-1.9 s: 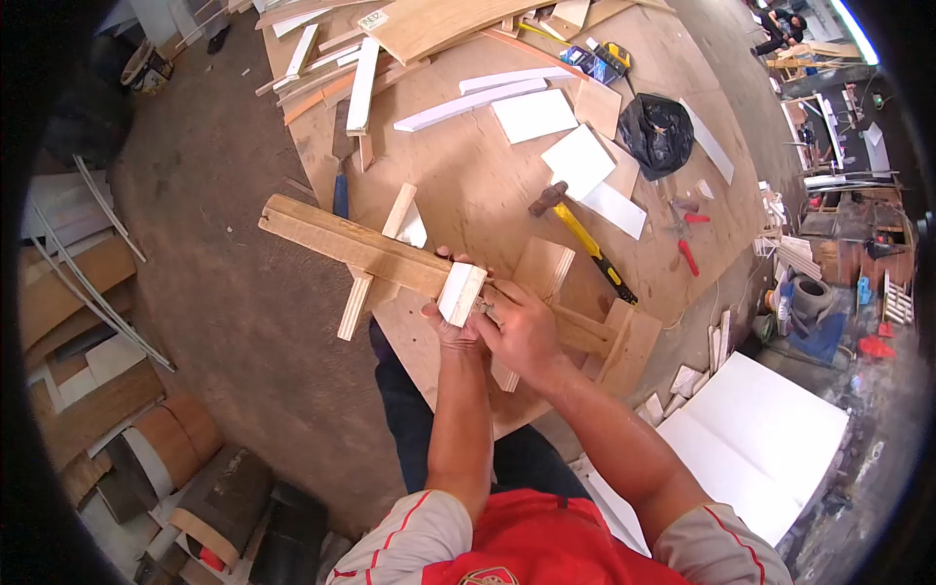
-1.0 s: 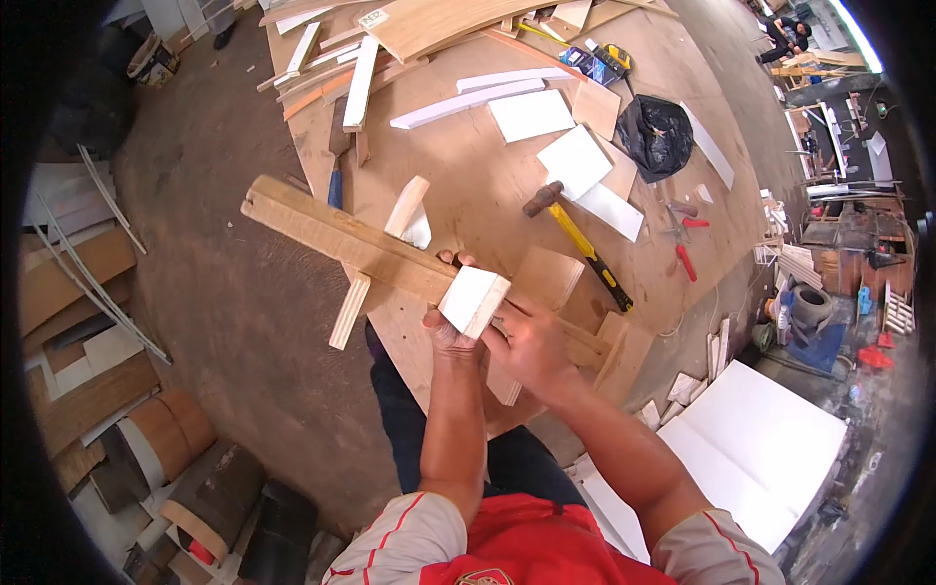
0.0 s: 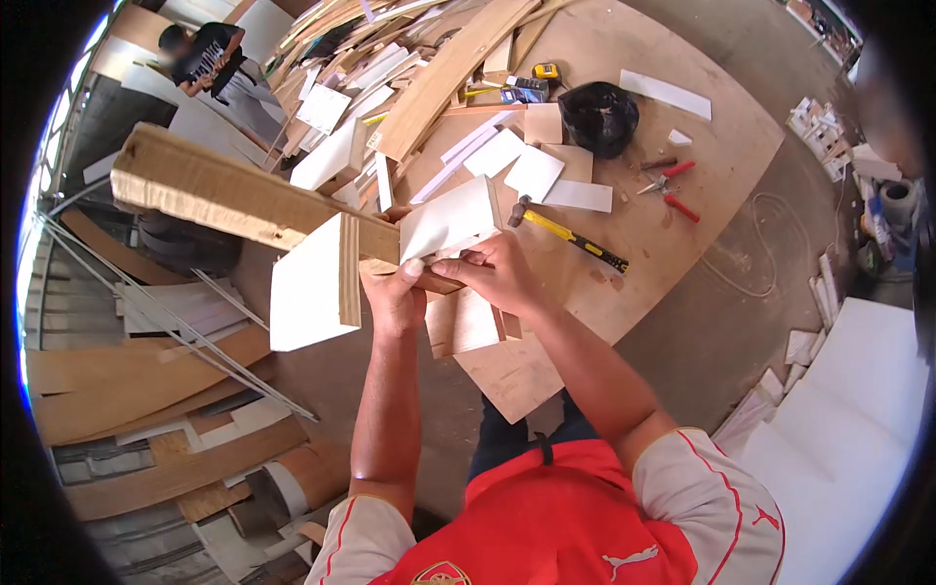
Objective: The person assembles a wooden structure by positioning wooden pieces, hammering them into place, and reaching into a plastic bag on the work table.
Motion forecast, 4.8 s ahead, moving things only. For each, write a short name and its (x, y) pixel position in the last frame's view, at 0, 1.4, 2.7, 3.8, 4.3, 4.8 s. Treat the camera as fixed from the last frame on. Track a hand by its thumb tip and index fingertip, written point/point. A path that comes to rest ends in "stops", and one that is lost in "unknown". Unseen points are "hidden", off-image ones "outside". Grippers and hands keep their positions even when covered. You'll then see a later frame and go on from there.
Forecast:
wooden post with small shelves and base: (383, 243) (440, 319) (444, 313) (453, 319) (460, 328) (459, 329)
white plywood shelf piece with bracket: (450, 221) (515, 313) (497, 293) (524, 312) (526, 318) (527, 322)
left hand: (420, 261)/(390, 213) (490, 358)/(449, 269) (459, 344)/(438, 273) (484, 355)/(447, 267) (496, 368)/(456, 273) (496, 368)/(455, 273)
right hand: (437, 267)/(433, 254) (493, 342)/(499, 318) (595, 274)/(607, 253) (518, 350)/(517, 337) (510, 347)/(514, 331) (513, 352)/(512, 339)

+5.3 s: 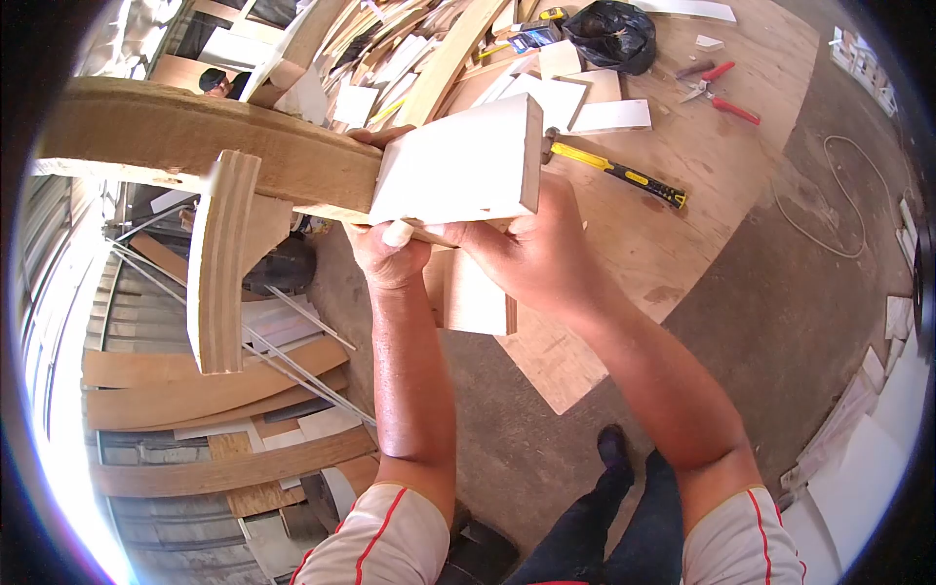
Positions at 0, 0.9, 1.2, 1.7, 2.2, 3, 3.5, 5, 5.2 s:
wooden post with small shelves and base: (355, 180) (355, 182) (359, 187) (380, 174) (366, 177) (342, 170) (348, 169) (342, 179) (336, 180)
white plywood shelf piece with bracket: (458, 164) (425, 173) (434, 170) (476, 165) (468, 170) (457, 167) (455, 164) (418, 165) (402, 165)
hammer with yellow and black handle: (611, 167) (608, 171) (629, 187) (656, 185) (620, 215) (671, 243) (671, 243) (621, 270) (574, 297)
left hand: (406, 228)/(364, 127) (384, 230)/(357, 139) (398, 230)/(364, 134) (424, 223)/(384, 113) (408, 228)/(376, 122) (331, 217)/(349, 111) (411, 244)/(359, 108) (363, 226)/(340, 122) (354, 226)/(332, 126)
right hand: (439, 219)/(435, 192) (645, 195)/(646, 175) (651, 265)/(668, 249) (652, 264)/(666, 269) (631, 255)/(646, 242) (455, 217)/(460, 194) (454, 217)/(457, 190) (601, 336)/(613, 307) (555, 373)/(583, 320)

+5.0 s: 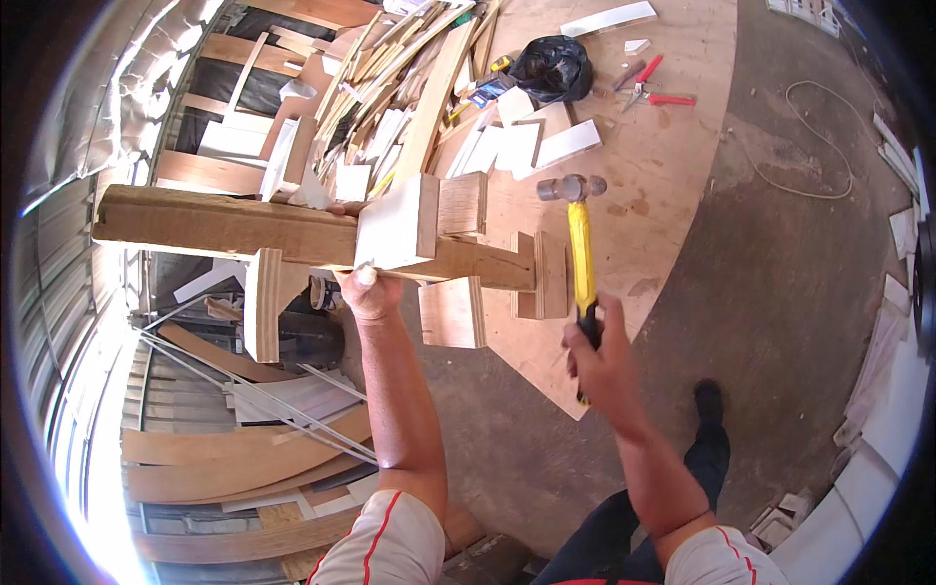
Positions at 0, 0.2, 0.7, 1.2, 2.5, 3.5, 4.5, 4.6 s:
white plywood shelf piece with bracket: (396, 224) (386, 226) (383, 227) (401, 224) (401, 223) (411, 237) stops
hammer with yellow and black handle: (582, 271) (543, 301) (500, 315) (520, 313) (524, 317) (532, 312) (624, 312) (493, 315)
right hand: (573, 328)/(582, 302) (538, 365)/(555, 318) (506, 377)/(520, 323) (516, 378)/(534, 327) (517, 383)/(534, 331) (527, 380)/(539, 328) (567, 375)/(586, 327) (510, 382)/(524, 333)

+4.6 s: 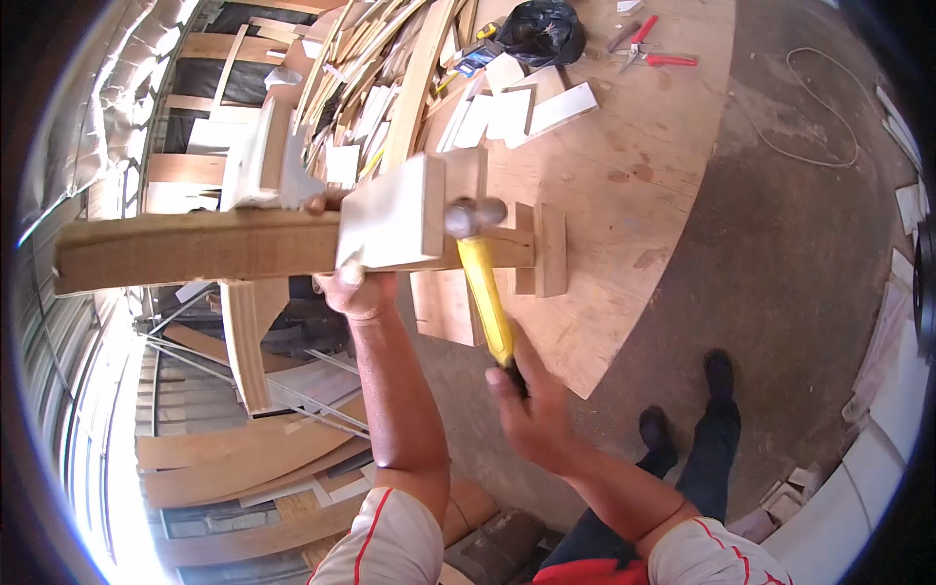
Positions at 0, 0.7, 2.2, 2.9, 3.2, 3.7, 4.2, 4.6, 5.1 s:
wooden post with small shelves and base: (328, 243) (323, 262) (316, 266) (309, 251) (307, 243) (281, 244) (302, 193) (311, 165) (345, 120)
white plywood shelf piece with bracket: (390, 214) (381, 233) (367, 226) (344, 222) (356, 216) (338, 206) (311, 147) (304, 127) (338, 71)
hammer with yellow and black handle: (487, 300) (512, 302) (475, 325) (575, 206) (541, 218) stops
left hand: (349, 268)/(313, 199) (348, 291)/(309, 218) (330, 281)/(305, 223) (316, 265)/(298, 220) (313, 257)/(304, 216) (268, 264)/(293, 218) (273, 208)/(313, 169) (283, 190)/(325, 134) (301, 158)/(353, 94)
right hand: (509, 373)/(522, 318) (506, 378)/(527, 322) (493, 389)/(507, 335) (590, 243)/(585, 215) (536, 237)/(541, 208) (336, 237)/(340, 226) (317, 176)/(318, 166) (311, 125)/(330, 142) (358, 75)/(368, 76)

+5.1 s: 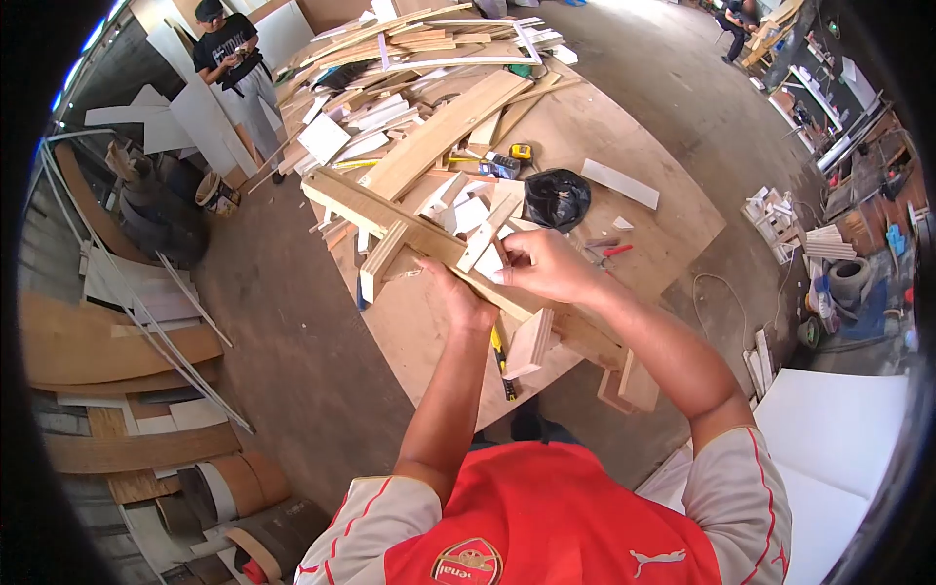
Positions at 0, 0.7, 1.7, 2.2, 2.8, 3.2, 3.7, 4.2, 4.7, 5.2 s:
wooden post with small shelves and base: (456, 257) (482, 259) (447, 274) (434, 282) (431, 289) (442, 299) (450, 300) (458, 308) stops
white plywood shelf piece with bracket: (487, 235) (532, 227) (462, 253) (454, 255) (435, 274) (465, 281) (472, 282) (477, 282) (489, 267) (501, 265)
left hand: (413, 262)/(464, 227) (420, 267)/(471, 235) (371, 285)/(423, 266) (330, 314)/(386, 274) (341, 313)/(386, 284) (361, 314)/(402, 283) (407, 307)/(427, 285) (418, 313)/(435, 292) stops
right hand: (503, 267)/(503, 266) (537, 259)/(519, 252) (480, 276)/(461, 267) (489, 293)/(459, 279) (443, 302)/(435, 283) (461, 312)/(464, 287) (486, 301)/(488, 288) (495, 294)/(493, 283) (503, 279)/(504, 272) (514, 272)/(514, 267)

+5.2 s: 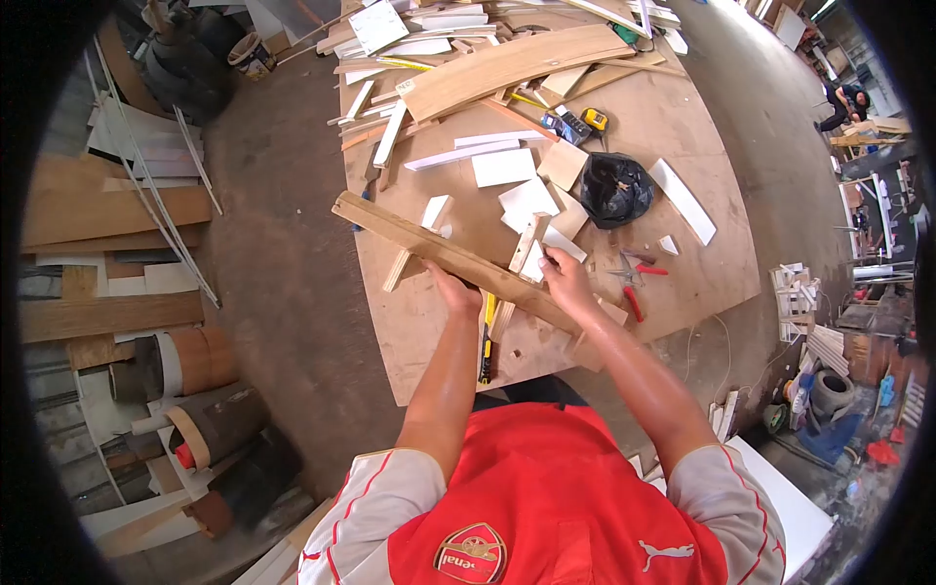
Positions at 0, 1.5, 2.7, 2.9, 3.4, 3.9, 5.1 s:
wooden post with small shelves and base: (468, 266) (372, 171) (425, 158) (416, 162) (419, 183) stops
white plywood shelf piece with bracket: (529, 246) (521, 224) (519, 252) (521, 252) (523, 276) (534, 383) (538, 580)
left hand: (423, 262)/(438, 244) (380, 189)/(379, 173) (436, 216)/(423, 197) (441, 220)/(417, 201) (494, 302)/(465, 283) (516, 385)/(542, 366) outside/(536, 556)
right hand: (541, 260)/(542, 253) (519, 238)/(521, 230) (517, 275)/(520, 265) (523, 275)/(524, 265) (538, 292)/(527, 287) (548, 418)/(556, 400) outside

